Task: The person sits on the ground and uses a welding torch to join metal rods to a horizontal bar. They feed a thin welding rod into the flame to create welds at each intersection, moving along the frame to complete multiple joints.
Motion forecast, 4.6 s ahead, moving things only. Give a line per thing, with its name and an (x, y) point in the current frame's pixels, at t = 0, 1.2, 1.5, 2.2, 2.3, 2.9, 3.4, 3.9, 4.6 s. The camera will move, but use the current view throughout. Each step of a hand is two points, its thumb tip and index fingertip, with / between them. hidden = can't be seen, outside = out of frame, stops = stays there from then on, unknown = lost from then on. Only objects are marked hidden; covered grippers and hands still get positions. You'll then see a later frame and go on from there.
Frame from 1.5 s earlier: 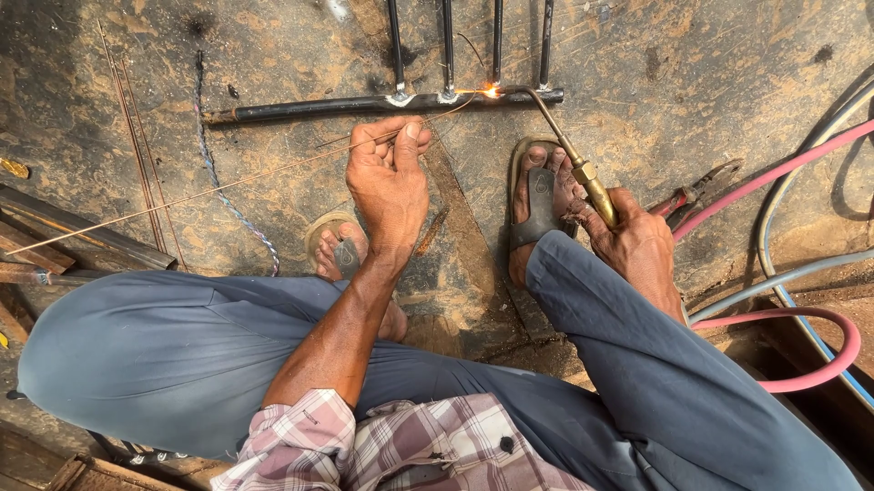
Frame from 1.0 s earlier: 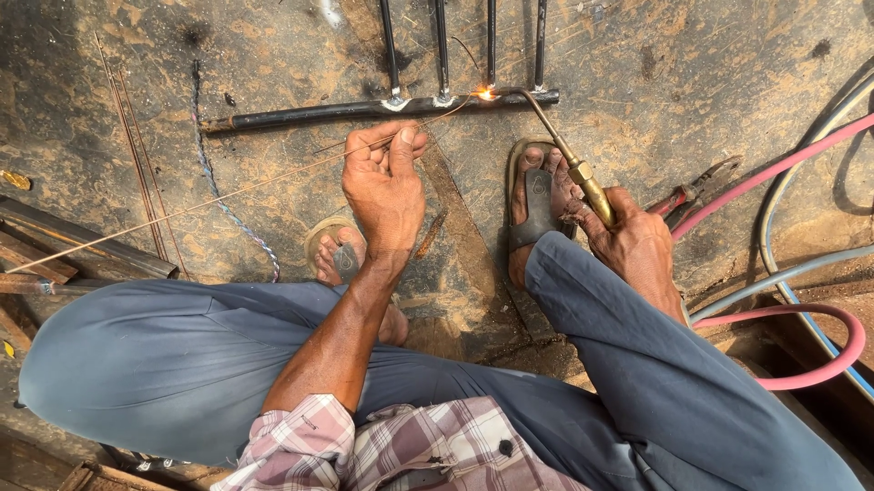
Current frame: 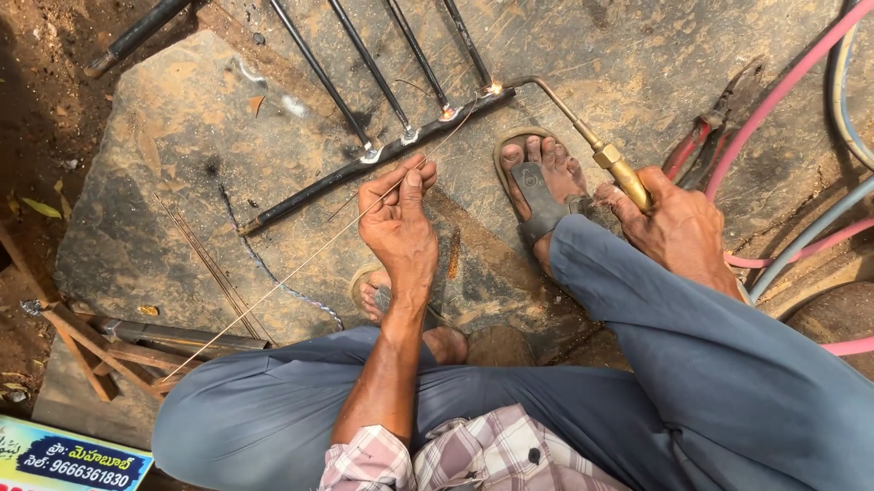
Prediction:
brass welding torch: (608, 157) (597, 165) (598, 165) (594, 171) stops
thin welding filler rod: (325, 247) (327, 255) (334, 255) (337, 257) (338, 257) (343, 259) stops
left hand: (412, 176)/(408, 170) (422, 183)/(418, 178) (424, 186)/(419, 180) (423, 191)/(419, 187) (423, 192)/(419, 188) (425, 193)/(421, 189) (423, 192)/(419, 190) (422, 193)/(417, 190) (427, 194)/(425, 189)
right hand: (609, 197)/(629, 192) (599, 205)/(615, 199) (596, 206)/(617, 200) (602, 211)/(615, 207) stops

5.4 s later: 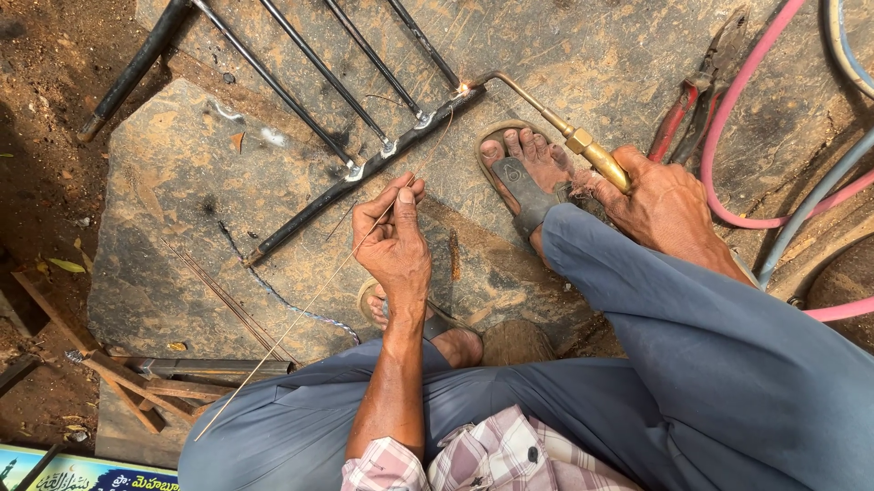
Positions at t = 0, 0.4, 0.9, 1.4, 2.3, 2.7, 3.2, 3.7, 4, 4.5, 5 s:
brass welding torch: (579, 140) (579, 141) (580, 141) (578, 142) (589, 139) (591, 138) (593, 138) stops
left hand: (404, 196)/(401, 193) (402, 197)/(399, 195) (403, 195)/(400, 193) (403, 195)/(400, 192) (411, 190)/(408, 188) (414, 187)/(409, 185) (415, 189)/(411, 185) (416, 188)/(412, 185) (416, 184)/(412, 182) (413, 177)/(409, 180) (412, 175)/(409, 177)
right hand: (595, 184)/(610, 177) (596, 184)/(606, 176) (595, 181)/(608, 174) (599, 181)/(610, 178) (599, 183)/(616, 172) (601, 182)/(620, 174) (601, 183)/(625, 175) (601, 183)/(622, 175) (604, 184)/(622, 175) (603, 180)/(622, 166) (602, 180)/(625, 167)

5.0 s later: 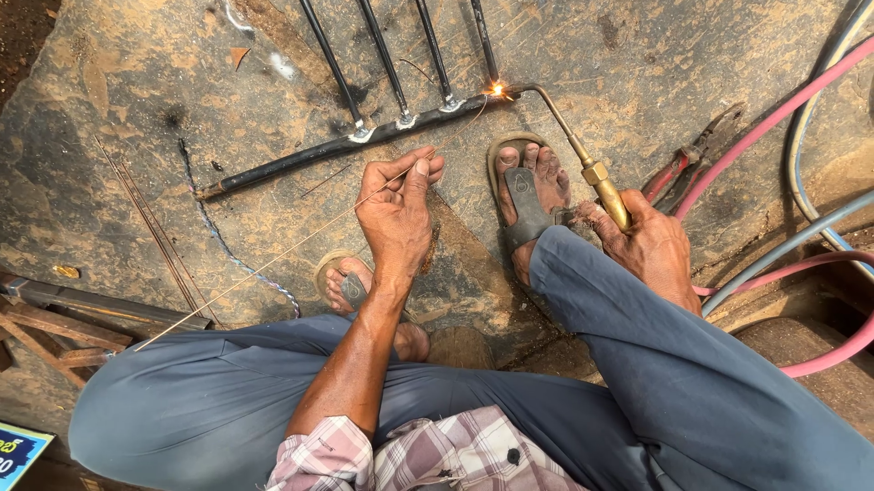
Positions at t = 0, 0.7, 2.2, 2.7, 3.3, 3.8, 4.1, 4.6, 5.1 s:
brass welding torch: (594, 173) (596, 170) (628, 167) (607, 174) stops
left hand: (422, 157)/(417, 158) (424, 157)/(418, 155) (418, 156)/(413, 155) (405, 153)/(398, 149) (411, 157)/(405, 152) stops
right hand: (588, 216)/(608, 210) (589, 213)/(607, 209) (621, 211)/(646, 187) (607, 217)/(633, 202) stops

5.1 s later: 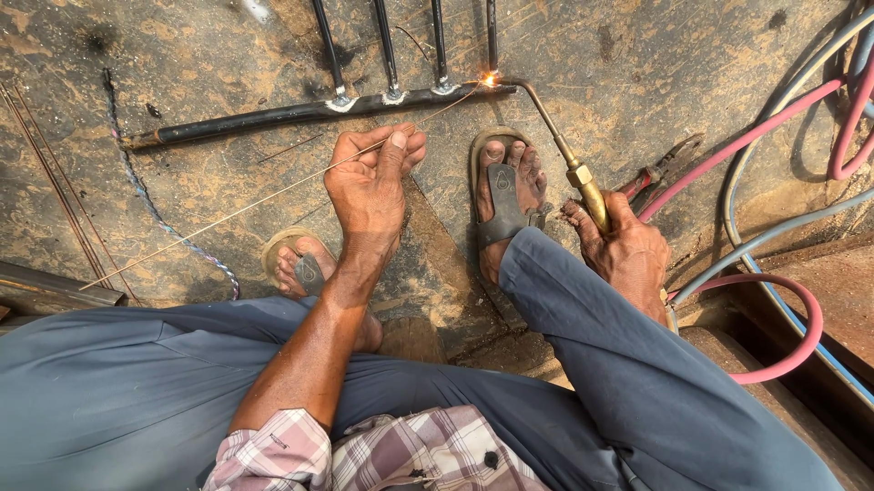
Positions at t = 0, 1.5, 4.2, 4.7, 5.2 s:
brass welding torch: (579, 176) (649, 156) (771, 260) (720, 228) (665, 194)
thin welding filler rod: (281, 191) hidden hidden outside hidden
black metal frame with four rods: (365, 49) outside hidden outside (400, 57)
left hand: (399, 136)/(394, 131) (137, 110)/(166, 131) unknown
right hand: (576, 216)/(599, 207) (622, 188)/(633, 197) (720, 276)/(716, 282) (726, 271)/(717, 281) (637, 231)/(642, 235)

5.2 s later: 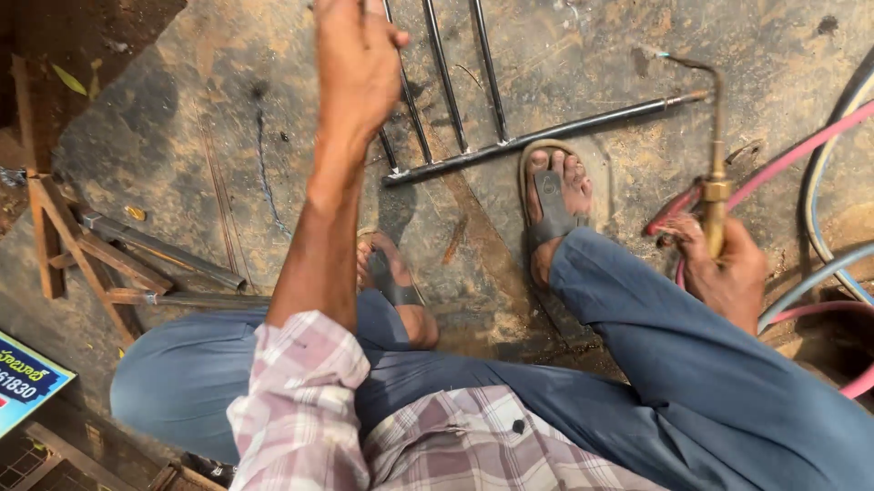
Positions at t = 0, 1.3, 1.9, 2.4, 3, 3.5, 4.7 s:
brass welding torch: (714, 190) (605, 210) (596, 207) stops
thin welding filler rod: hidden (326, 200) (335, 200) (336, 202) (337, 207) (337, 205) (345, 203)
left hand: outside (436, 165)/(432, 160) (437, 177)/(432, 171) stops
right hand: (687, 228)/(695, 235) (610, 257)/(633, 253) (607, 250)/(622, 244) stops

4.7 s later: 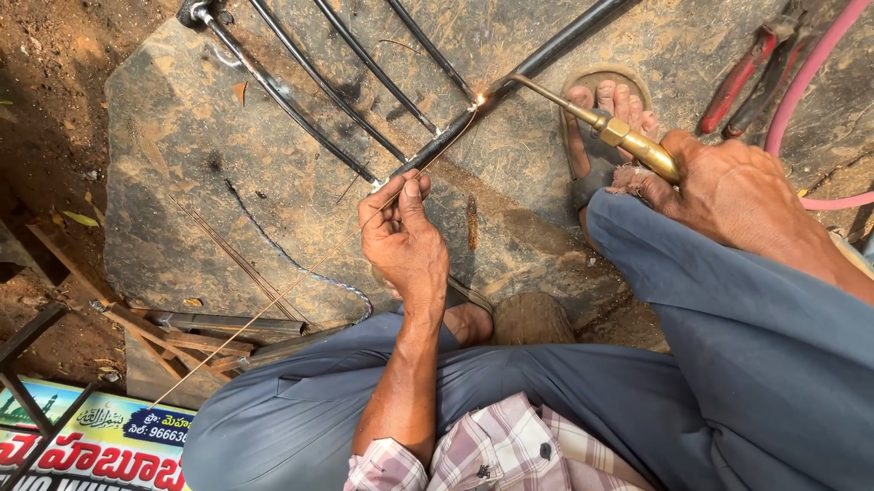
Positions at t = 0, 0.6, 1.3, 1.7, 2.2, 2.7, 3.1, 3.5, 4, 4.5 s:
right hand: (647, 186)/(667, 161) (644, 185)/(673, 171) (640, 186)/(670, 171) (633, 187)/(672, 170) (626, 186)/(674, 171) (626, 186)/(674, 173) (628, 187)/(671, 171) stops

